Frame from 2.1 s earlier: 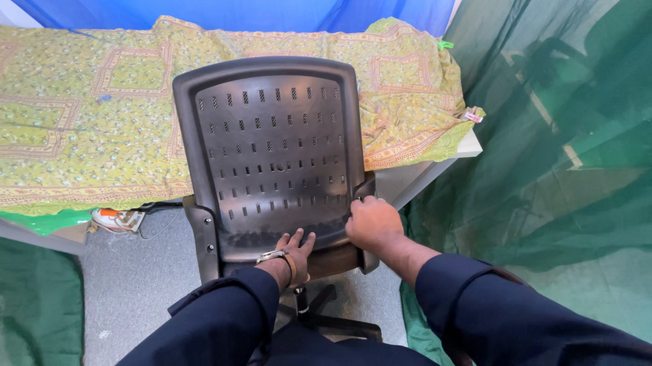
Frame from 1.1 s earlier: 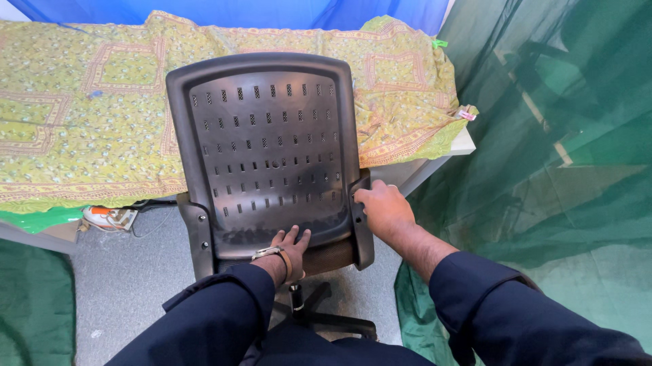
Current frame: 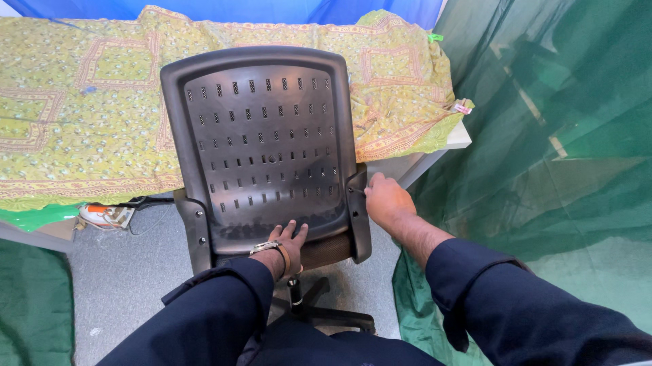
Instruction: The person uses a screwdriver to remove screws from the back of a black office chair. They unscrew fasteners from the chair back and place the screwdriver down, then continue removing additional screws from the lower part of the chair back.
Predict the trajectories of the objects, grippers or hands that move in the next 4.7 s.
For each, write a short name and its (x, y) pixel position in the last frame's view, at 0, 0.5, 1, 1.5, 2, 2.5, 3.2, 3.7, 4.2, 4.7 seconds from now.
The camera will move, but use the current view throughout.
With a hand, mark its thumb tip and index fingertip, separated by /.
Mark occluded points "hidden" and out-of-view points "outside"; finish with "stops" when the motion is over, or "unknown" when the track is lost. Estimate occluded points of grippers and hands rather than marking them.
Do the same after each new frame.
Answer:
black-handled screwdriver: (363, 192) (355, 197) (362, 198) (360, 197) (360, 194) (361, 191) (369, 188) (372, 195) (373, 201) hidden
right hand: (365, 188)/(374, 181) (358, 206)/(358, 189) (362, 196)/(367, 211) (352, 199)/(366, 195) (366, 203)/(364, 201) (367, 186)/(371, 187) (366, 185)/(372, 183) (361, 208)/(360, 209) (374, 192)/(370, 199) (356, 205)/(356, 199)

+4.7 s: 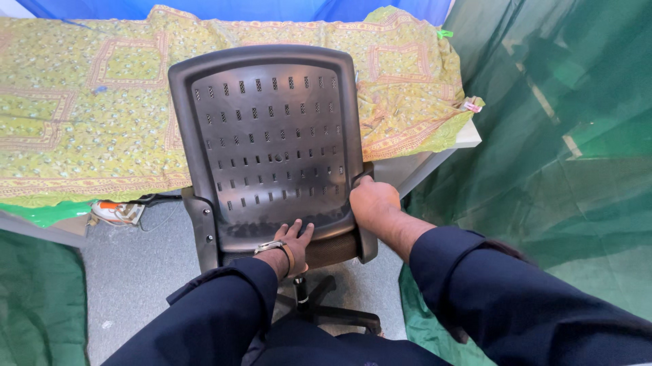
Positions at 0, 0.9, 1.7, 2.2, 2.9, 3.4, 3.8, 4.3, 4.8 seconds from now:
black-handled screwdriver: hidden hidden hidden (384, 200) (367, 189) (372, 197) (376, 202) (373, 199) (371, 196)
right hand: (361, 204)/(361, 198) (358, 206)/(360, 195) (366, 205)/(365, 197) (386, 189)/(381, 195) (373, 186)/(375, 191) (368, 208)/(367, 207) (380, 198)/(377, 199) (372, 212)/(371, 209) (379, 203)/(378, 207)

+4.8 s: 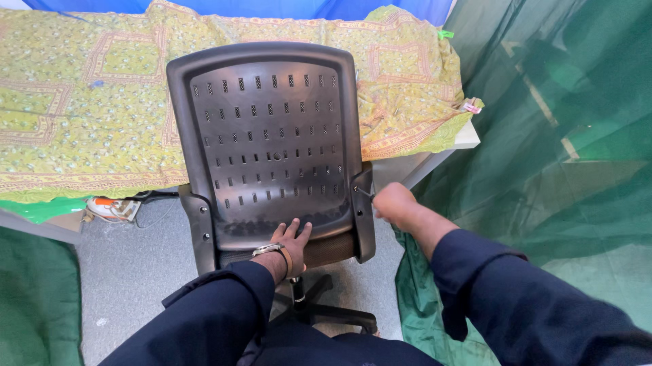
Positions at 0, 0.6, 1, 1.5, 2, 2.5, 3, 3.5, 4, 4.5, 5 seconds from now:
right hand: (377, 202)/(376, 206) (377, 183)/(372, 195) (355, 208)/(356, 205) (369, 193)/(365, 199) (360, 195)/(362, 189) (384, 189)/(387, 197) (355, 190)/(362, 189) (368, 196)/(368, 195) (368, 178)/(372, 181) (377, 196)/(380, 200) (374, 195)/(373, 200)

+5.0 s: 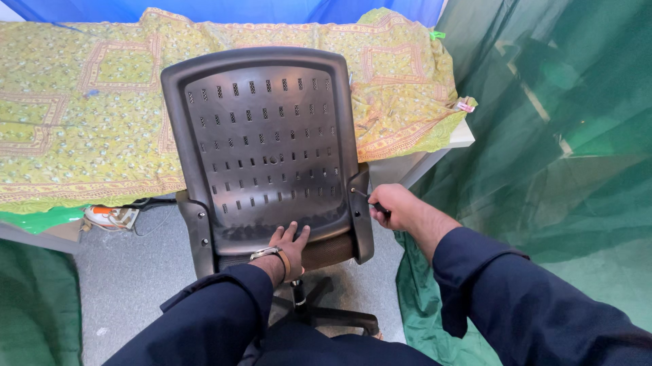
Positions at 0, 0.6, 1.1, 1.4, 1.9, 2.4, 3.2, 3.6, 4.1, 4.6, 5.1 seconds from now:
black-handled screwdriver: (375, 204) (373, 200) (372, 197) (370, 197) (367, 198) hidden hidden (366, 187) (367, 189) (368, 191) (370, 197)
right hand: (371, 197)/(370, 201) (355, 210)/(357, 207) (371, 189)/(369, 194) (362, 204)/(362, 204) (371, 190)/(370, 198) (358, 204)/(357, 200) (373, 203)/(373, 202) (359, 182)/(366, 186) (368, 202)/(370, 202) (374, 174)/(374, 198) (361, 200)/(361, 191)

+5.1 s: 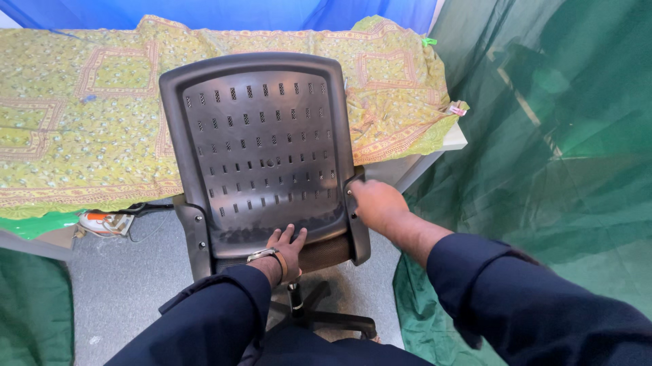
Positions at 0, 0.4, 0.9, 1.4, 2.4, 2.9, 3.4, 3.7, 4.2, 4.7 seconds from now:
right hand: (358, 202)/(358, 193) (369, 197)/(365, 201) (369, 187)/(371, 190) (367, 199)/(364, 195) (362, 205)/(354, 186) (363, 198)/(372, 188) (363, 198)/(359, 188) (374, 176)/(385, 165) (366, 195)/(358, 187) (370, 186)/(377, 174)

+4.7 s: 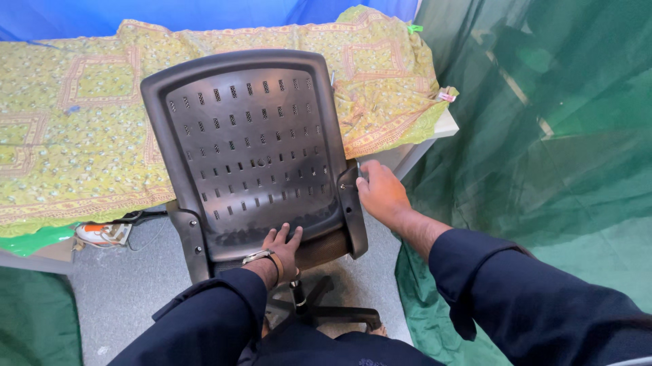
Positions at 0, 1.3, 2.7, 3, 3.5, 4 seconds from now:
right hand: (358, 179)/(365, 167) (349, 183)/(356, 178) (365, 174)/(370, 195) (366, 193)/(366, 186) (363, 176)/(367, 170) (361, 172)/(377, 179)

